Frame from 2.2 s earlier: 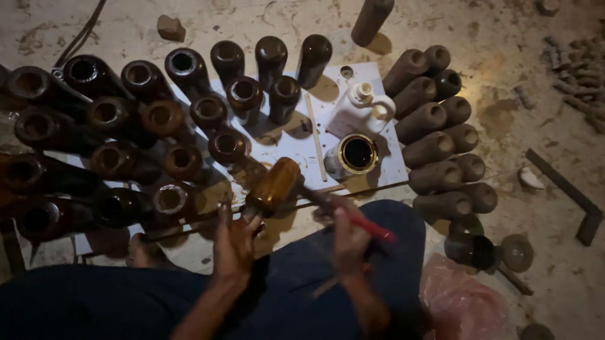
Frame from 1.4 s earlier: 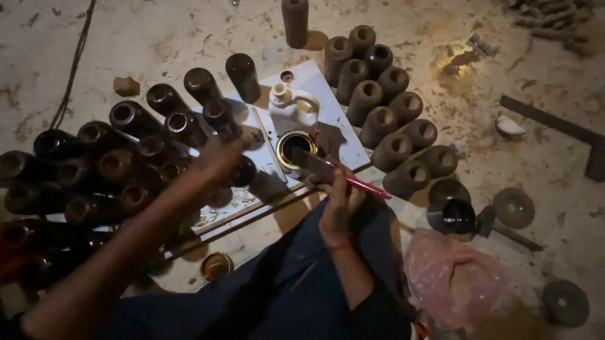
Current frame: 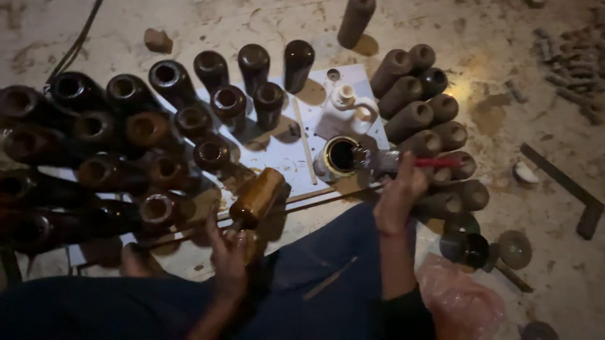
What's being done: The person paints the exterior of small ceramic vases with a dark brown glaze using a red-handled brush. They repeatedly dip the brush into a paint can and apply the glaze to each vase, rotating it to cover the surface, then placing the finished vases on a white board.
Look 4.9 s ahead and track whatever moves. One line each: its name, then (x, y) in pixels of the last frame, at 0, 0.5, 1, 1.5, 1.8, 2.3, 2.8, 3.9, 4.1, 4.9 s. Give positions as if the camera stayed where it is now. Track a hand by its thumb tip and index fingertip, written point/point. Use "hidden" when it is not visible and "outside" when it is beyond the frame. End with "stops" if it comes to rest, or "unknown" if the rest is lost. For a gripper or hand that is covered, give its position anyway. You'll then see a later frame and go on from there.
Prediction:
red-handled paintbrush: (406, 161) (296, 223) (292, 241) (296, 243) (299, 235) (309, 226) (332, 195) (319, 200) (315, 200) (299, 225)
left hand: (243, 231)/(213, 207) (251, 238)/(226, 205) (249, 236)/(226, 205) (251, 236)/(230, 202) (247, 229)/(230, 202) (255, 230)/(235, 200) (254, 232)/(234, 202) (242, 230)/(223, 202) (242, 226)/(223, 198) (255, 232)/(236, 203)
right hand: (407, 155)/(397, 170) (281, 218)/(281, 208) (279, 233)/(272, 222) (281, 236)/(277, 228) (290, 229)/(284, 221) (291, 231)/(290, 215) (321, 193)/(319, 188) (312, 193)/(310, 202) (307, 197)/(307, 196) (290, 226)/(285, 221)

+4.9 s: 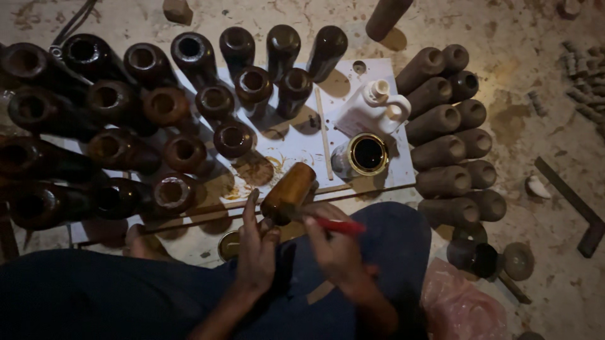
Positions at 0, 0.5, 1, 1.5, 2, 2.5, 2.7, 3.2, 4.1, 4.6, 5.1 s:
red-handled paintbrush: (321, 221) (324, 219) (349, 206) (340, 194) (326, 197) (311, 208) (322, 243) (352, 211) (399, 184) (406, 181) (403, 180)
small brown vase: (288, 193) (296, 195) (293, 195) (286, 190) (281, 185) (276, 181) (275, 182) (276, 184) (287, 188) (285, 146) (284, 141)
left hand: (274, 224)/(255, 192) (286, 241)/(269, 200) (281, 235)/(264, 194) (256, 215)/(242, 185) (236, 206)/(236, 187) (218, 203)/(238, 193) (216, 206)/(237, 199) (227, 209)/(233, 194) (276, 222)/(242, 171) (287, 167)/(286, 86) (289, 165)/(297, 82)
right hand: (312, 221)/(306, 215) (316, 212)/(316, 218) (336, 202)/(329, 203) (326, 195)/(328, 185) (316, 196)/(315, 184) (306, 204)/(308, 188) (302, 235)/(290, 227) (341, 204)/(333, 196) (410, 181)/(399, 169) (422, 173)/(413, 165) (418, 172)/(403, 162)

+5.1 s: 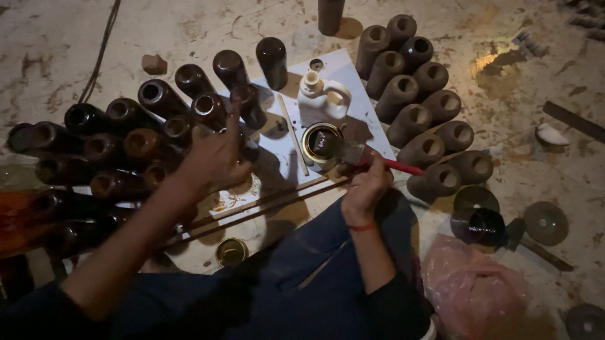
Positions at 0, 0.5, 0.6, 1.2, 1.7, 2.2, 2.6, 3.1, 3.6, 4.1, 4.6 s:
red-handled paintbrush: (369, 158) (371, 157) (371, 159) (349, 164) (349, 163) (365, 141) (364, 124) (391, 125) (330, 162) (283, 230) (290, 223)
small brown vase: (244, 147) (236, 137) stops
small brown vase: (330, 14) (330, 14) (330, 14) (330, 14) outside outside (237, 224) (255, 227) (271, 221) (261, 211) (264, 211)
left hand: (251, 167)/(234, 93) (219, 103)/(209, 48) (213, 94)/(204, 35) (348, 49)/outside outside outside (198, 210)/(230, 198) (218, 206)/(245, 203) (258, 215)/(259, 197) (269, 223)/(232, 192) (271, 224)/(234, 194)
right hand: (380, 146)/(366, 140) (386, 149)/(372, 139) (385, 149)/(368, 140) (367, 151)/(351, 148) (354, 146)/(358, 145) (354, 133)/(353, 130) (347, 120)/(354, 120) (379, 116)/(372, 132) (336, 157)/(324, 163) (260, 214)/(268, 208) (263, 209)/(270, 207)

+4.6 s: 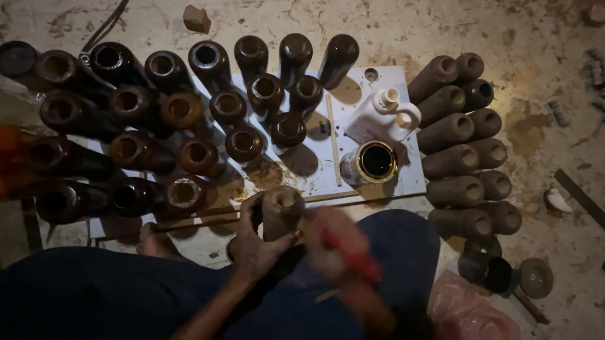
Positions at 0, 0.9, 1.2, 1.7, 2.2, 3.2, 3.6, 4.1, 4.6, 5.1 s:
red-handled paintbrush: (338, 246) (350, 247) (360, 243) (365, 244) (433, 178) (425, 208) (363, 259) (382, 258) (361, 234) (358, 265)
small brown vase: (282, 214) (284, 221) (286, 223) (286, 224) (289, 226) (290, 220) stops
left hand: (298, 234)/(262, 192) (285, 248)/(277, 202) (290, 253)/(283, 202) (291, 249)/(283, 201) (291, 252)/(282, 201) (295, 244)/(279, 196) (294, 244)/(279, 196) (299, 250)/(287, 199) (288, 248)/(287, 202) (290, 242)/(282, 198)
right hand: (313, 224)/(316, 222) (341, 232)/(330, 227) (351, 243)/(337, 228) (354, 246)/(338, 237) (425, 168)/(411, 171) (409, 201)/(388, 190) (348, 260)/(333, 242) (361, 251)/(346, 239) (345, 231)/(336, 222) (344, 259)/(331, 247)

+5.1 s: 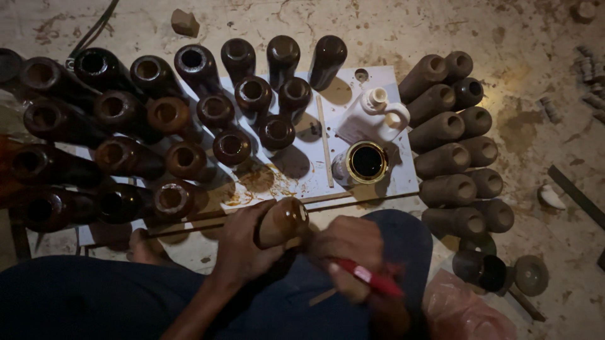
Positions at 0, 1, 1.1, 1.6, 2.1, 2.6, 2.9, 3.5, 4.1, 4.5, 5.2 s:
red-handled paintbrush: (348, 267) (345, 260) (361, 247) (356, 197) (369, 202) (354, 206) (389, 187) (424, 172) (390, 163) (420, 166) (327, 192)
small brown vase: (282, 223) (284, 227) (285, 228) (295, 241) (291, 252) (273, 237) (271, 223) (286, 180) (291, 184) (294, 188) (269, 198)
left hand: (282, 245)/(272, 201) (275, 232)/(281, 210) (280, 239)/(281, 213) (274, 245)/(284, 232) (270, 249)/(278, 238) (281, 248)/(259, 217) (287, 244)/(258, 200) (305, 195)/(280, 155) (311, 201)/(320, 157) (306, 206)/(288, 140) (235, 222)/(222, 198)
right hand: (333, 262)/(320, 250) (328, 254)/(316, 249) (333, 240)/(321, 244) (351, 193)/(339, 209) (361, 190)/(346, 205) (361, 194)/(347, 202) (397, 178)/(377, 183) (418, 168)/(410, 161) (379, 159)/(382, 157) (421, 159)/(406, 168) (333, 183)/(317, 185)

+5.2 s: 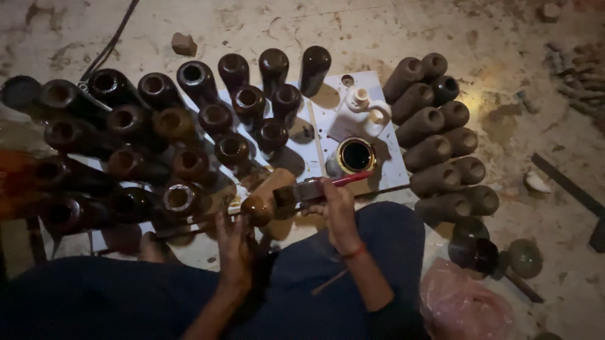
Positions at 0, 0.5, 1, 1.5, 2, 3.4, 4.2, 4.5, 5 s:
red-handled paintbrush: (322, 187) (302, 259) (325, 223) (319, 215) (310, 250) (304, 246) (311, 247) (309, 220) (306, 244)
left hand: (238, 220)/(224, 200) (250, 222)/(237, 205) (255, 225)/(240, 206) (258, 225)/(242, 205) (256, 227)/(242, 204) (234, 221)/(241, 206) (239, 222)/(242, 203) (235, 222)/(244, 208) (230, 224)/(240, 209)
right hand: (327, 178)/(313, 182) (282, 246)/(277, 239) (306, 205)/(306, 195) (308, 219)/(304, 203) (289, 239)/(283, 232) (292, 238)/(289, 231) (294, 237)/(288, 231) (296, 212)/(298, 198) (288, 232)/(289, 221)

